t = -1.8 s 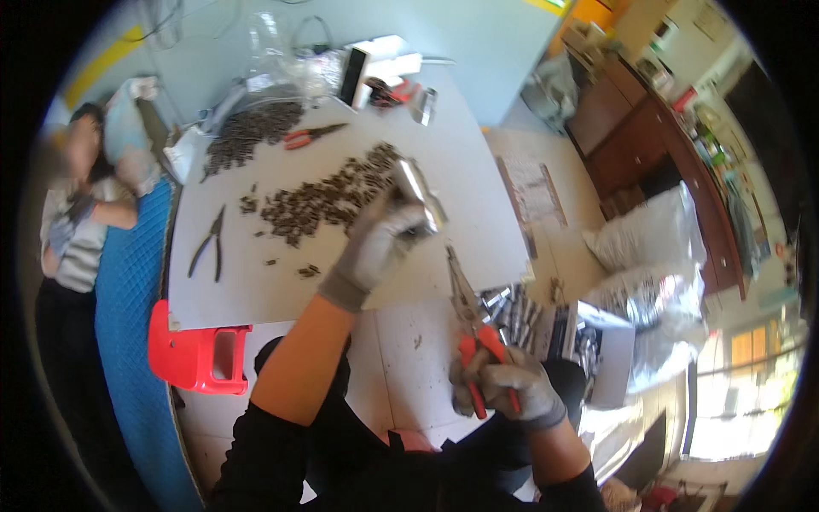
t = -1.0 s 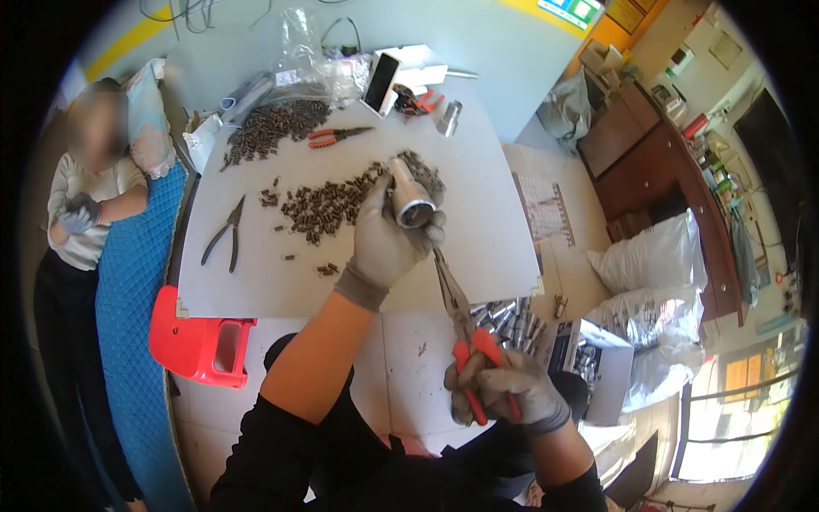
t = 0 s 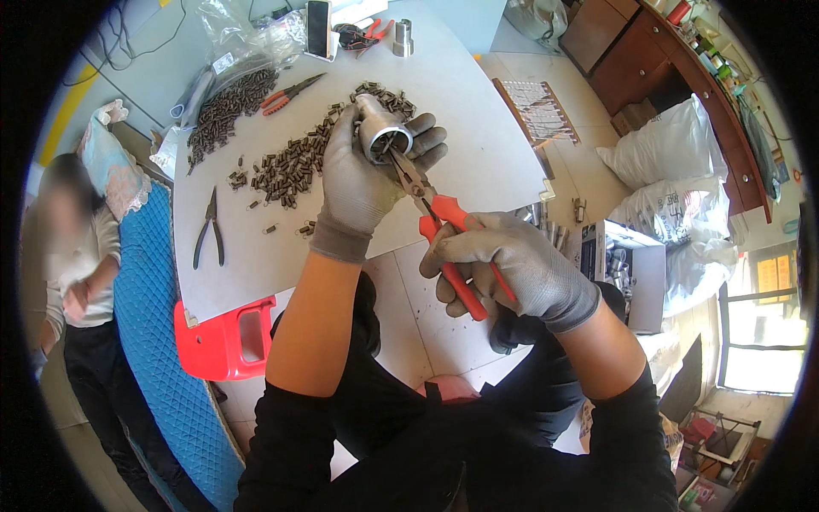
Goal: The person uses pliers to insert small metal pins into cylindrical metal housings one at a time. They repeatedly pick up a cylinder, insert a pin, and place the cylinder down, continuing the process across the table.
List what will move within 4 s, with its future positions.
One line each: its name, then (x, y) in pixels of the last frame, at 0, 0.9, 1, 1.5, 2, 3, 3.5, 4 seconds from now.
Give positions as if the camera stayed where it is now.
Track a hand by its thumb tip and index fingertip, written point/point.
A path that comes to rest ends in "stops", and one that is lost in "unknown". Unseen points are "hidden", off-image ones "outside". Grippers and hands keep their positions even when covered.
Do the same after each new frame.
red-handled long-nose pliers: (438, 218) (432, 226) (437, 223) (452, 222) (454, 228) (467, 232) (523, 199) (604, 248)
cylindrical metal housing: (381, 129) (388, 135) (386, 133) (390, 133) (393, 138) (392, 141) (467, 191) (577, 249)
left hand: (350, 108)/(407, 112) (362, 110)/(401, 115) (358, 109)/(395, 116) (362, 110)/(394, 115) (363, 119)/(395, 127) (360, 117)/(405, 126) (469, 192)/(485, 177) (496, 192)/(508, 202)
right hand: (448, 250)/(440, 265) (423, 271)/(428, 273) (438, 272)/(445, 269) (454, 267)/(467, 257) (456, 267)/(469, 254) (476, 279)/(482, 266) (484, 216)/(486, 215) (582, 267)/(584, 254)

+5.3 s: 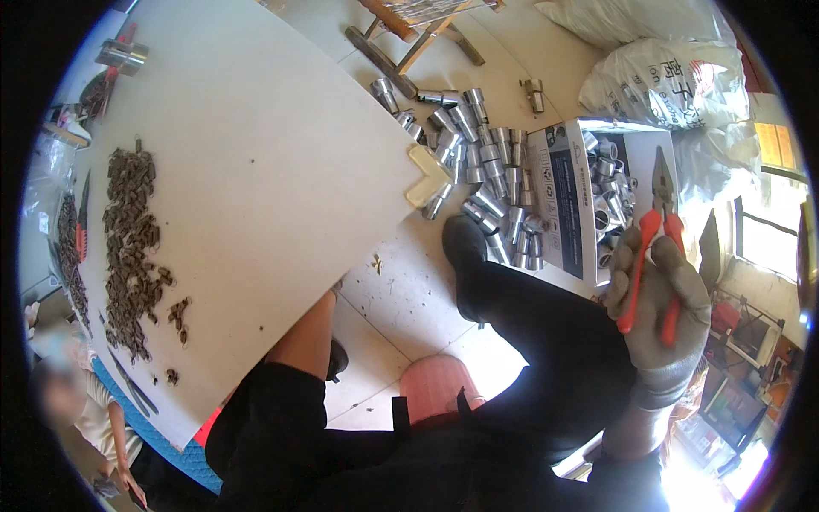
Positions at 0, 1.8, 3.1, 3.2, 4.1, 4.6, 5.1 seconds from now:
red-handled long-nose pliers: (660, 230) (306, 339) (245, 362) (246, 362) (246, 357) (253, 451) (248, 447)
cylindrical metal housing: hidden (265, 458) (244, 467) (251, 450) (77, 359) (77, 364) (77, 371)
small metal spring: hidden hidden (188, 343) (187, 344) (144, 308) (119, 366) (122, 367)
left hand: (353, 250)/(341, 229) (221, 465)/(281, 451) (237, 485)/(234, 441) (230, 462)/(248, 423) (68, 362)/(59, 345) (64, 356)/(56, 353) (64, 361)/(58, 363)
right hand: (677, 245)/(648, 225) (376, 388)/(361, 380) (273, 390)/(280, 373) (272, 388)/(279, 370) (301, 406)/(287, 379) (346, 496)/(304, 486) (329, 489)/(299, 479)

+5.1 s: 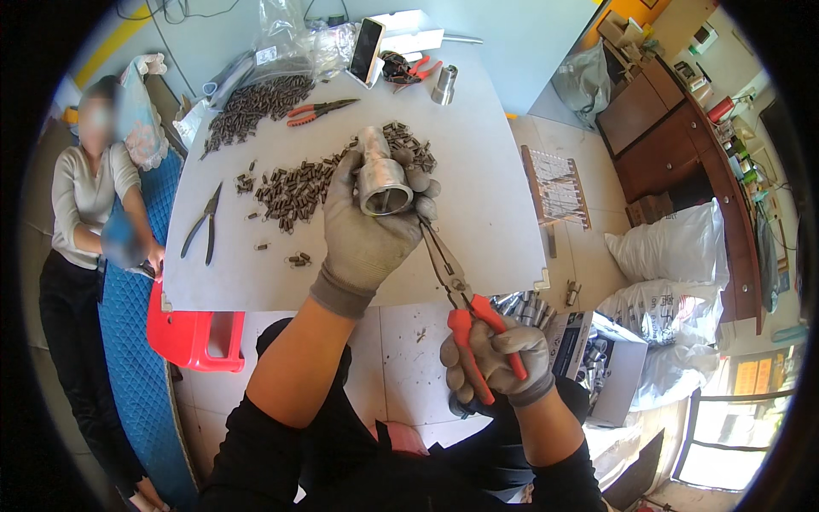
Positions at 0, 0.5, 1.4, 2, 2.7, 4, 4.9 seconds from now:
red-handled long-nose pliers: (467, 308) (461, 306) (464, 295) (463, 296) (452, 298) (405, 300) (427, 307)
cylindrical metal housing: (380, 174) (401, 184) (417, 198) (426, 202) (435, 199) (310, 143) (332, 153)
left hand: (352, 151)/(397, 156) (373, 159)/(423, 172) (393, 167)/(431, 188) (402, 169)/(439, 191) (422, 176)/(440, 186) (272, 138)/(308, 120) (314, 146)/(330, 128)
right hand: (511, 338)/(475, 342) (499, 344)/(478, 354) (498, 314)/(470, 326) (483, 323)/(456, 326) (436, 351)/(441, 335) (417, 331)/(401, 322) (434, 344)/(433, 331)

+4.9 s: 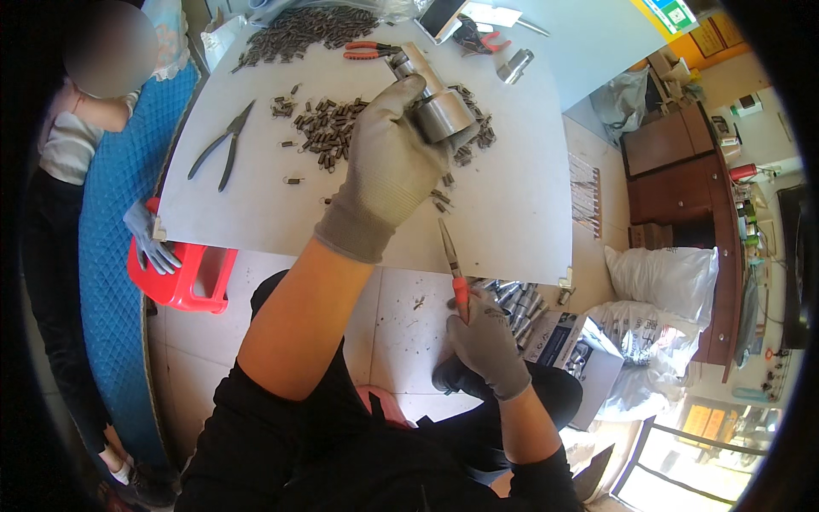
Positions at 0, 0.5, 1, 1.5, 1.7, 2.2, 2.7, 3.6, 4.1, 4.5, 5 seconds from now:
red-handled long-nose pliers: (458, 280) (472, 266) (466, 258) (466, 254) (465, 249) (476, 259) (521, 268) (510, 261) (508, 268) (501, 257) (502, 255)
cylindrical metal housing: (434, 97) (435, 97) (438, 101) (441, 103) (442, 103) (437, 103) (442, 115) (491, 167) (491, 172) (499, 174) (505, 180)
small metal spring: (440, 207) (440, 207) (437, 200) (439, 196) (441, 194) (442, 190) (600, 175) hidden hidden hidden hidden
left hand: (419, 83)/(437, 71) (409, 80)/(430, 72) (416, 80)/(438, 73) (417, 83)/(437, 76) (420, 83)/(439, 77) (415, 81)/(437, 75) (412, 80)/(444, 88) (478, 129)/(505, 148) (483, 136)/(508, 159) (492, 142)/(515, 169) (498, 152)/(531, 173)
right hand: (460, 319)/(459, 306) (471, 303)/(480, 291) (468, 295)/(476, 278) (468, 289)/(477, 273) (466, 282)/(476, 268) (489, 292)/(477, 294) (546, 314)/(525, 316) (500, 301)/(488, 309) (497, 309)/(487, 316) (480, 306)/(485, 305) (482, 315)/(487, 305)

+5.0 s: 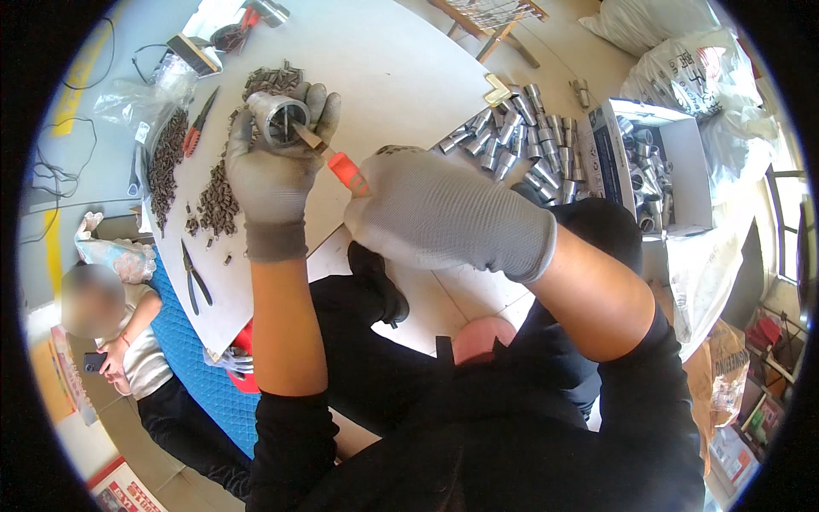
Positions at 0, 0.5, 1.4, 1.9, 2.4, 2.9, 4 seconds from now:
red-handled long-nose pliers: (340, 166) (348, 174) (356, 192) (332, 203) (409, 164) (441, 106) hidden
cylindrical metal housing: (278, 116) (285, 115) (266, 129) (263, 121) (254, 121) (355, 118) hidden
left hand: (247, 115)/(285, 84) (248, 114)/(282, 95) (230, 114)/(256, 105) (232, 110)/(258, 97) (217, 124)/(254, 96) (337, 117)/(373, 98) (264, 195)/(252, 182)
right hand: (384, 232)/(384, 216) (368, 240)/(369, 228) (392, 221)/(381, 230) (406, 213)/(373, 230) (414, 236)/(398, 215) (377, 150)/(403, 136) (692, 167)/(680, 164)

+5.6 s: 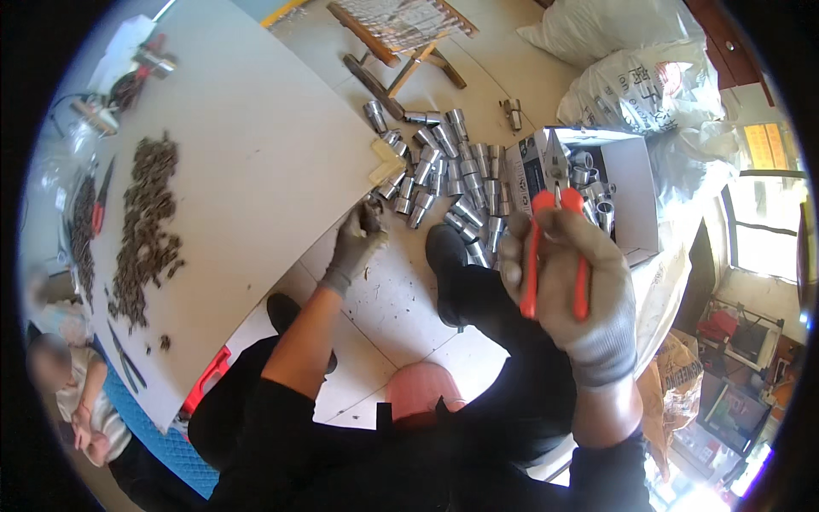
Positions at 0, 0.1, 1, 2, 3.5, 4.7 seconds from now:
red-handled long-nose pliers: (558, 211) (560, 212) (382, 448) (204, 327) (189, 365) (240, 314)
cylindrical metal housing: (374, 212) (377, 225) (324, 485) (150, 397) (84, 313) (99, 288)
small metal spring: hidden hidden hidden (173, 331) (117, 312) (161, 273)
left hand: (382, 229)/(377, 204) (391, 241)/(385, 212) (362, 490)/(312, 480) (114, 402)/(147, 396) (71, 317)/(67, 292) (78, 289)/(85, 266)
right hand: (578, 216)/(539, 221) (579, 213)/(543, 216) (361, 455)/(362, 450) (212, 354)/(235, 336) (223, 403)/(234, 403) (266, 355)/(268, 334)

